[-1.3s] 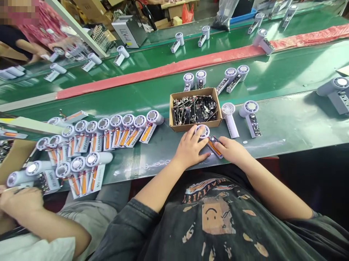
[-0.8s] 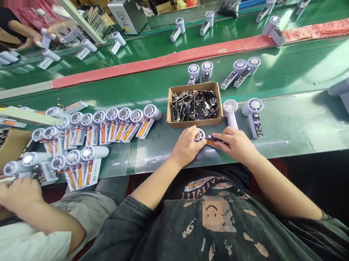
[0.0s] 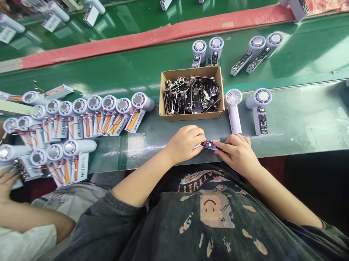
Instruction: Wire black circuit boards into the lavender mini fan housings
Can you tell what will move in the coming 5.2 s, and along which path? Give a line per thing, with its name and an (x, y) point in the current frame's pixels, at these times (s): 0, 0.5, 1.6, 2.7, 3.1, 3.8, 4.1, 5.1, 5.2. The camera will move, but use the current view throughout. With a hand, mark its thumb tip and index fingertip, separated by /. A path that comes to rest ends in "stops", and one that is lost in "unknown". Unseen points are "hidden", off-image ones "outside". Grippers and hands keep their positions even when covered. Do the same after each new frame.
left hand: (203, 144)/(204, 143) (204, 146)/(205, 139) (204, 146)/(205, 146) (199, 150)/(204, 146) (201, 148)/(202, 144) (201, 154)/(203, 148) (200, 151)/(203, 146) (203, 148)/(206, 137) (203, 148)/(205, 137)

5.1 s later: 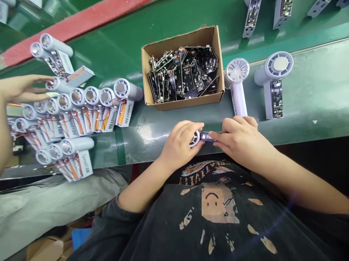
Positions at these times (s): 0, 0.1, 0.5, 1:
left hand: (202, 139)/(204, 126) (202, 139)/(203, 127) (202, 139)/(205, 128) (207, 140)/(208, 135)

